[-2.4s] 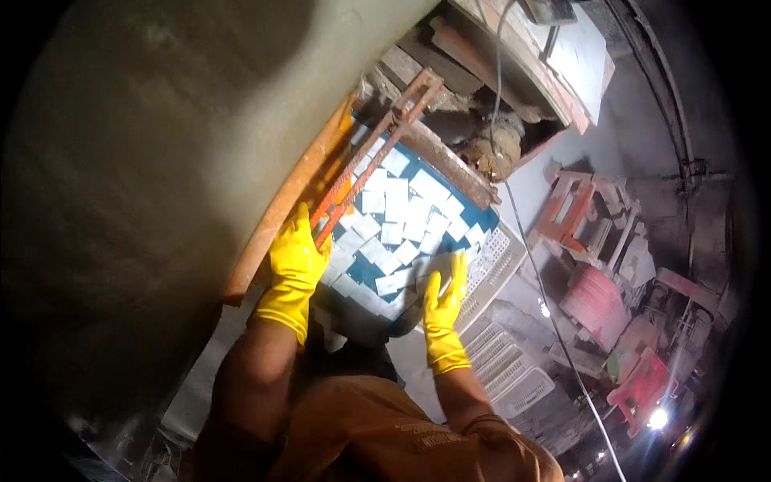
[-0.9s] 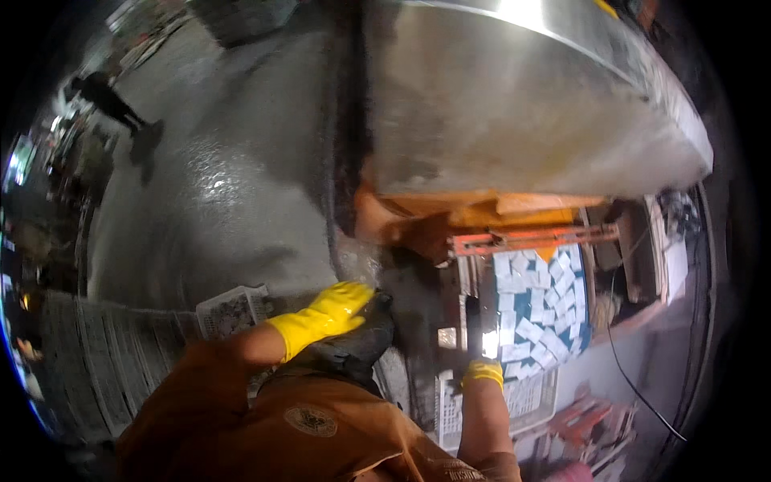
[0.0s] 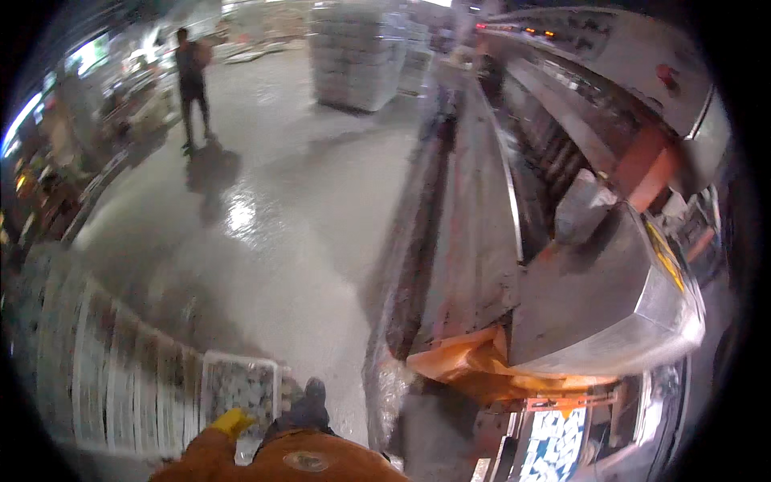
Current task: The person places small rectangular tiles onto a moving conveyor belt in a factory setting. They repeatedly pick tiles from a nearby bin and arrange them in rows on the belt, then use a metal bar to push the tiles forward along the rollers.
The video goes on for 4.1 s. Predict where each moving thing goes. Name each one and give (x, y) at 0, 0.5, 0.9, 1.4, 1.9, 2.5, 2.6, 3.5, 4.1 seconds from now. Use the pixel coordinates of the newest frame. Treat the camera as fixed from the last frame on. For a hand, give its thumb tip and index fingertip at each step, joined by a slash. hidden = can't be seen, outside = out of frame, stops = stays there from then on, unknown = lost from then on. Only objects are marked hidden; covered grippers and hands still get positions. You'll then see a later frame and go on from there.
left hand: (256, 422)/(250, 414) (271, 334)/(264, 332) (280, 278)/(271, 276) (303, 230)/(293, 233) (339, 167)/(332, 170) (351, 150)/(345, 152) (349, 149)/(343, 152) (368, 112)/(365, 114) (386, 100)/(382, 102)
right hand: (432, 402)/(434, 400) (477, 287)/(492, 274) (493, 234)/(520, 231) (496, 190)/(512, 190) (530, 223)/(545, 232) (528, 186)/(537, 201) (528, 168)/(535, 184) (489, 123)/(497, 126) (476, 99)/(484, 106)

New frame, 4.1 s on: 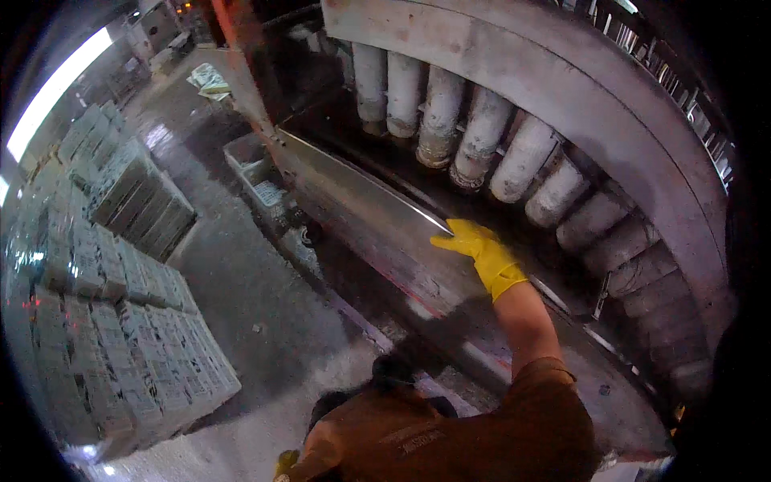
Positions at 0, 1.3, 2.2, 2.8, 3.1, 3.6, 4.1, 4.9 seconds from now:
left hand: (295, 445)/(289, 443) (324, 156)/(319, 147) (367, 176)/(377, 159) (384, 186)/(389, 166) (367, 156)/(369, 144) (363, 166)/(370, 158) (364, 163)/(368, 155) (348, 166)/(354, 159)
right hand: (434, 244)/(449, 222) (502, 258)/(537, 271) (458, 250)/(466, 258) (458, 252)/(464, 256) (459, 251)/(463, 256) (459, 254)/(464, 259) (460, 255)/(464, 259) (462, 243)/(467, 252)

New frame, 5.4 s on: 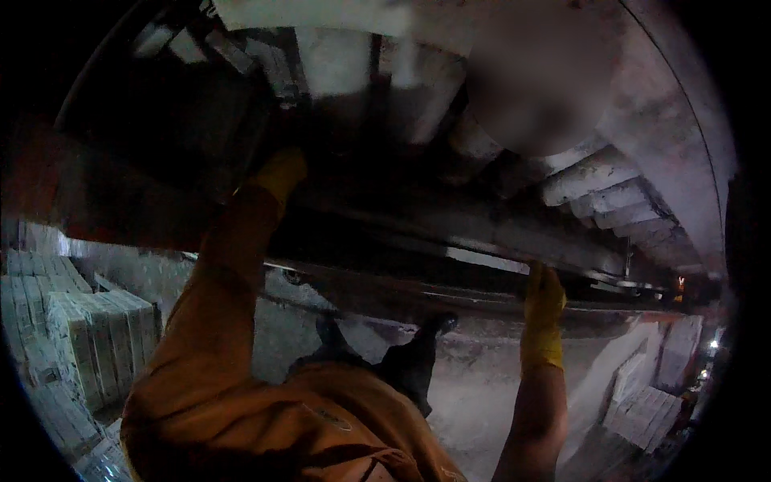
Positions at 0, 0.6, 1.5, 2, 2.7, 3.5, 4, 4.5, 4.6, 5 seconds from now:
left hand: (304, 169)/(304, 155) (307, 156)/(306, 145) (308, 149)/(305, 146) (321, 150)/(306, 141) (337, 164)/(336, 140) (311, 164)/(301, 136) (319, 177)/(317, 152) (305, 169)/(299, 161) (304, 170)/(299, 161) (297, 168)/(292, 158)
right hand: (535, 263)/(535, 265) (533, 279)/(536, 273) (534, 280)/(533, 274) (532, 278)/(532, 272) (533, 277)/(531, 274) (532, 276)/(533, 270) (531, 274)/(533, 268) (533, 270)/(533, 265) stops

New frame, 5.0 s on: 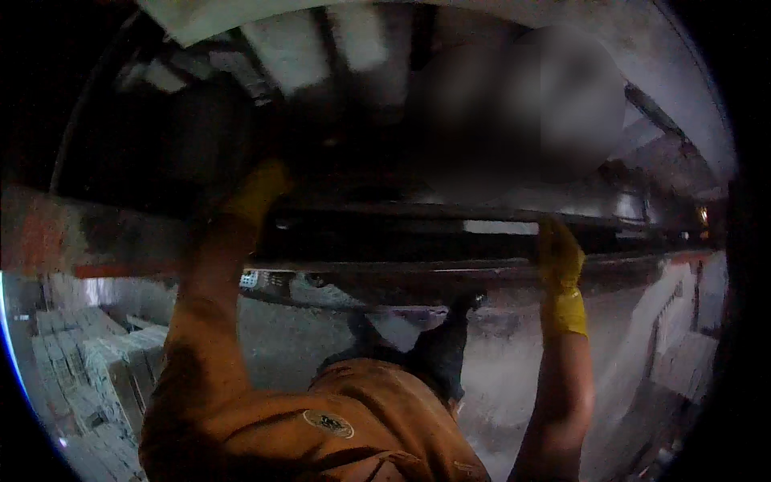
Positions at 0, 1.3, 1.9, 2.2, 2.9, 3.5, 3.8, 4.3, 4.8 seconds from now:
left hand: (292, 174)/(286, 166) (297, 152)/(288, 141) (296, 139)/(288, 126) (307, 134)/(300, 118) (316, 131)/(300, 111) (330, 230)/(326, 191) (265, 211)/(253, 201) (236, 191)/(229, 193) (233, 191)/(225, 191)
right hand: (542, 221)/(545, 220) (550, 237)/(551, 228) (550, 237)/(551, 230) (542, 236)/(546, 228) (531, 229)/(538, 226) (579, 218)/(581, 219) (611, 215)/(611, 213) (607, 198)/(634, 201) (607, 205)/(631, 200)

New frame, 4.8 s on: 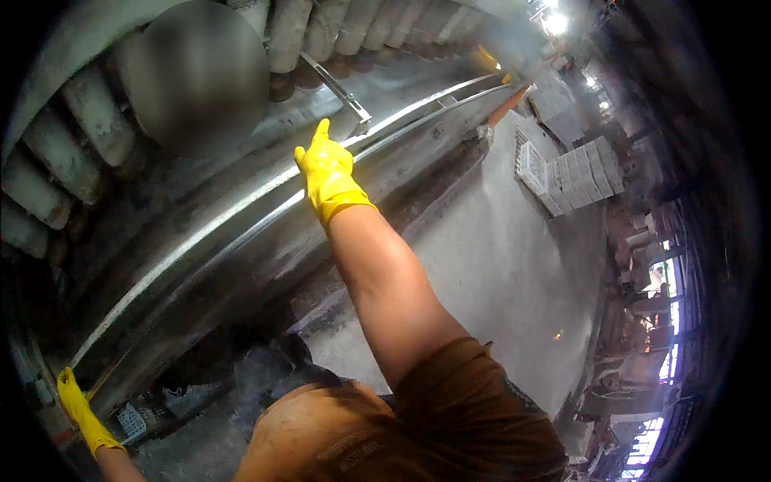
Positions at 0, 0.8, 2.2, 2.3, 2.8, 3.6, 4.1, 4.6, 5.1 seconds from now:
small gray rectangular tile: hidden hidden hidden hidden hidden hidden hidden (290, 131) (312, 118)
left hand: (63, 364)/(63, 366) (68, 372)/(59, 371) (67, 369)/(64, 372) (66, 369)/(66, 374) (66, 368)/(65, 373) (156, 288)/(140, 284) (150, 304)/(136, 294) stops
right hand: (294, 153)/(330, 121) (297, 150)/(331, 122) (299, 150)/(330, 126) (299, 150)/(330, 126) (301, 142)/(327, 128) (301, 131)/(309, 116) (309, 123)/(310, 119) (286, 132)/(290, 131) (311, 115)/(310, 111)

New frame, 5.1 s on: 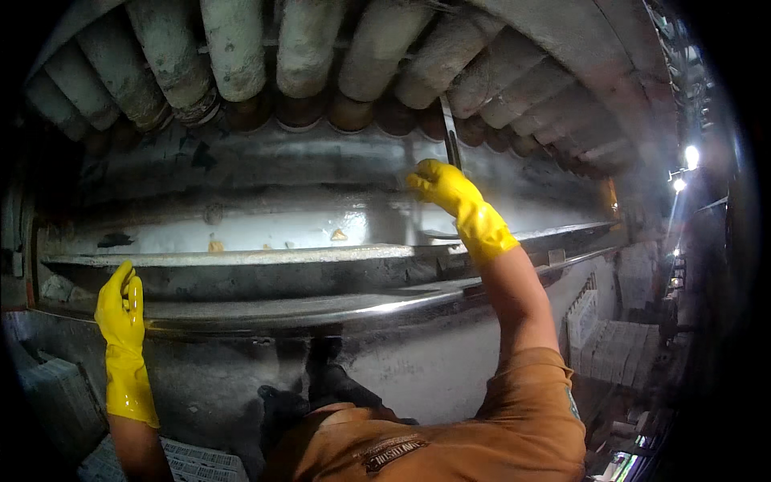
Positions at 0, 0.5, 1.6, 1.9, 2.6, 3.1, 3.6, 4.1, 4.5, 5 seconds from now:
small gray rectangular tile: (412, 182) (478, 222) (509, 221) (505, 218) (505, 234) (501, 238) stops
left hand: (133, 282)/(124, 264) (136, 269)/(126, 255) (150, 275)/(144, 257) (180, 279)/(180, 259) (398, 225)/(407, 214) (393, 221)/(404, 192) (396, 184)/(399, 171) (410, 177)/(401, 156) (406, 178)/(402, 156) (404, 184)/(408, 162)
right hand: (413, 180)/(415, 172) (477, 234)/(477, 235) (509, 224)/(500, 227) (505, 224)/(501, 228) (501, 239)/(502, 245) (503, 243)/(502, 247) stops

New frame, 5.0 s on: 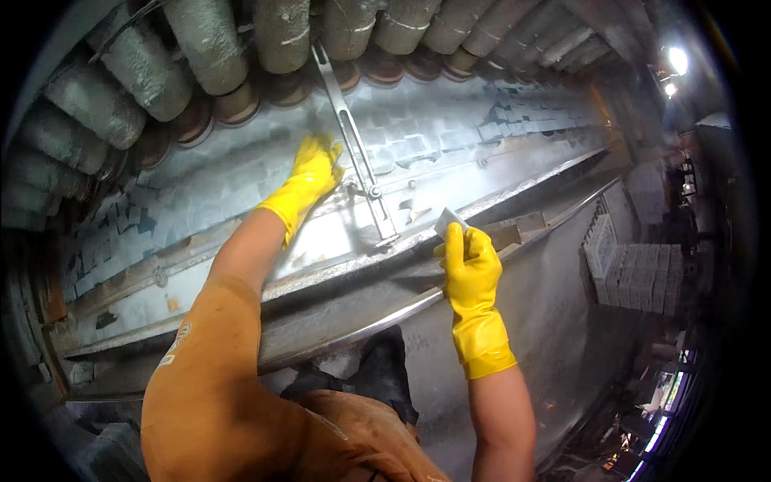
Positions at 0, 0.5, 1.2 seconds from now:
small gray rectangular tile: (449, 224) (449, 221) (474, 189)
left hand: (340, 172)/(338, 146) (348, 199)/(352, 170) (236, 345)/(228, 304)
right hand: (451, 229)/(451, 235) (450, 227)/(452, 238) (466, 202)/(465, 199)

